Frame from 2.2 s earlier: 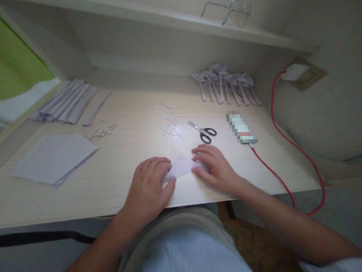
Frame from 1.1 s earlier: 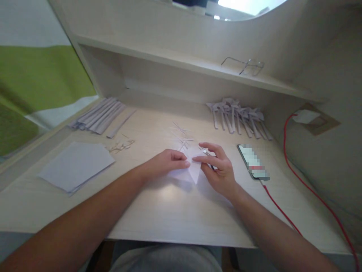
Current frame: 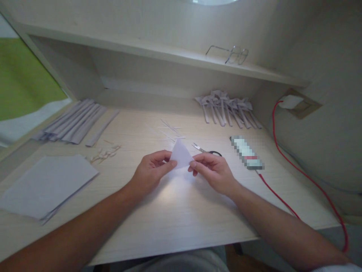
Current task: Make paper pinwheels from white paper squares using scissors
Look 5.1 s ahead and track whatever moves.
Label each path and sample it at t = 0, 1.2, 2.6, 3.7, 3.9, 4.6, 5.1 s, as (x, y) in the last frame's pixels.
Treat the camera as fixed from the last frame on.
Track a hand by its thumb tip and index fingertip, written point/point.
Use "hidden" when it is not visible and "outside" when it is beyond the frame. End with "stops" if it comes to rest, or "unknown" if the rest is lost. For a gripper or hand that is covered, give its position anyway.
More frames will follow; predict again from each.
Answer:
creased white paper square: (181, 155) (188, 167) (171, 159) (167, 152) (163, 156) (173, 167) (174, 166)
black-handled scissors: (205, 152) (205, 152) (205, 153) (202, 154) (199, 158) (195, 171) (201, 163)
left hand: (181, 163)/(181, 162) (179, 162)/(177, 171) (178, 166)/(172, 174) (173, 158)/(168, 165) (173, 162)/(167, 168) (176, 177)/(176, 180) (178, 175)/(175, 182)
right hand: (191, 164)/(191, 168) (189, 173)/(189, 165) (211, 153)/(208, 152) (198, 163)/(207, 159) (193, 167)/(201, 165) (193, 180)/(194, 178) (193, 174)/(198, 178)

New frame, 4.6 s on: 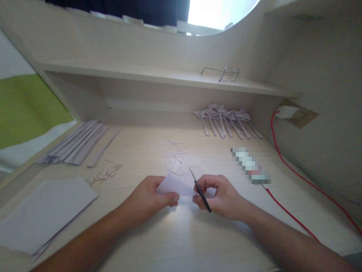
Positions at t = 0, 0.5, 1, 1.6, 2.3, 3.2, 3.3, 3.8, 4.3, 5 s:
creased white paper square: (175, 186) (176, 186) (173, 178) (168, 173) (171, 181) (153, 170) (153, 170) (153, 171) (150, 171) (156, 174)
black-handled scissors: (198, 187) (204, 180) (206, 175) (206, 181) (208, 181) (197, 195) stops
left hand: (178, 198)/(177, 202) (180, 196)/(176, 204) (189, 192)/(187, 207) (173, 180)/(176, 202) (183, 192)/(180, 210) (170, 178)/(168, 192) (170, 178)/(168, 193) (171, 179)/(169, 194) (170, 178)/(168, 195) (172, 182)/(168, 199)
right hand: (196, 200)/(197, 198) (196, 194)/(201, 198) (193, 195)/(198, 193) (194, 205)/(201, 202) (193, 201)/(199, 197) (192, 222)/(201, 217) (191, 222)/(201, 217) (190, 222)/(201, 217) (189, 220)/(205, 215) (189, 223)/(205, 216)

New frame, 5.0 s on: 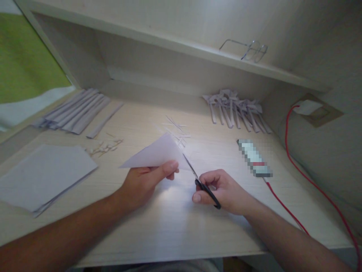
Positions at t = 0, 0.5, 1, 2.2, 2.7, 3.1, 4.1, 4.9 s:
creased white paper square: (160, 152) (162, 150) (165, 153) (168, 157) (171, 158) (174, 158) (179, 170) (188, 174)
black-handled scissors: (199, 180) (199, 178) (199, 180) (199, 178) (203, 169) (215, 155) (225, 171) (225, 171)
left hand: (176, 163)/(170, 179) (173, 158)/(167, 177) (175, 160)/(168, 177) (179, 164)/(170, 183) (180, 165)/(170, 183) (182, 168)/(173, 180) (186, 179)/(188, 179) (191, 185)/(192, 164)
right hand: (190, 204)/(205, 200) (190, 198)/(206, 197) (189, 202)/(203, 198) (189, 198)/(205, 197) (193, 185)/(205, 190) (210, 167)/(217, 166) (199, 175)/(200, 172) (202, 179)/(192, 179)

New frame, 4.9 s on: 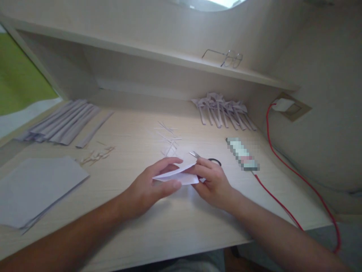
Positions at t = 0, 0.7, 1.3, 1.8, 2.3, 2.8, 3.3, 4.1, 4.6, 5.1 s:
creased white paper square: (180, 173) (179, 177) (180, 174) (182, 183) (184, 183) (181, 189) (179, 177) (179, 182) (175, 175) (169, 168)
left hand: (182, 183)/(183, 164) (175, 169)/(178, 166) (178, 176)/(175, 185) (179, 175)/(179, 177) (179, 177)/(180, 173) (178, 177)/(180, 176) (173, 170)/(174, 168) (176, 173)/(178, 174) (178, 173)/(176, 177) (171, 163)/(170, 169)
right hand: (194, 177)/(184, 177) (190, 170)/(198, 168) (185, 181)/(194, 188) (192, 173)/(196, 180) (192, 169)/(191, 160) (188, 174)/(188, 160) (185, 179)/(184, 178) (188, 173)/(189, 170) (195, 165)/(195, 162) (216, 168)/(216, 169)

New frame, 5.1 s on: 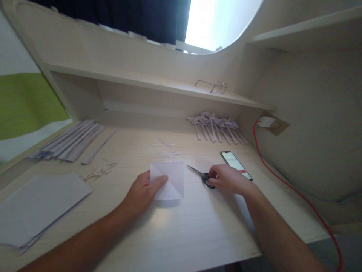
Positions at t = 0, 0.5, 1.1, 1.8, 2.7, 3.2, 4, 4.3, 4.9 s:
creased white paper square: (168, 181) (157, 165) (172, 179) (164, 163) (154, 154) (153, 154) (156, 156) (155, 156) (157, 159)
black-handled scissors: (203, 175) (203, 162) (195, 172) (195, 167) (186, 185) (185, 186) (183, 190) (182, 190) (180, 192)
left hand: (170, 176)/(169, 181) (162, 166)/(159, 171) (174, 179)/(171, 183) (163, 167)/(159, 176) (154, 162)/(152, 163) (153, 162)/(151, 162) (155, 163)/(153, 167) (155, 161)/(153, 168) (158, 162)/(150, 176)
right hand: (212, 181)/(212, 182) (198, 173)/(201, 172) (182, 186)/(190, 187) (186, 179)/(189, 181) (179, 197)/(190, 198) (179, 201)/(189, 200) (176, 205)/(188, 203) (176, 205)/(188, 203) (175, 211)/(185, 208)

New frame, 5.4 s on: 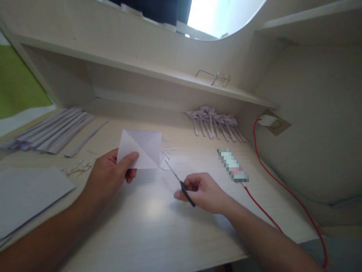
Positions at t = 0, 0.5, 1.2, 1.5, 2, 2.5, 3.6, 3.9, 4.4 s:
creased white paper square: (140, 149) (148, 155) (146, 153) (146, 154) (146, 152) (147, 154) (148, 156) stops
black-handled scissors: (181, 183) (192, 168) (189, 170) (186, 172) (185, 174) (178, 182) (177, 184) stops
left hand: (141, 155)/(134, 172) (147, 159)/(142, 169) (145, 157)/(141, 168) (147, 158)/(141, 170) (148, 162)/(142, 171) (149, 163)/(144, 176) (149, 165)/(141, 183) stops
right hand: (175, 198)/(188, 200) (187, 174)/(199, 180) (182, 183)/(188, 185) (180, 181)/(190, 184) (178, 188)/(186, 185) (172, 198)/(182, 194) (171, 203)/(183, 197) stops

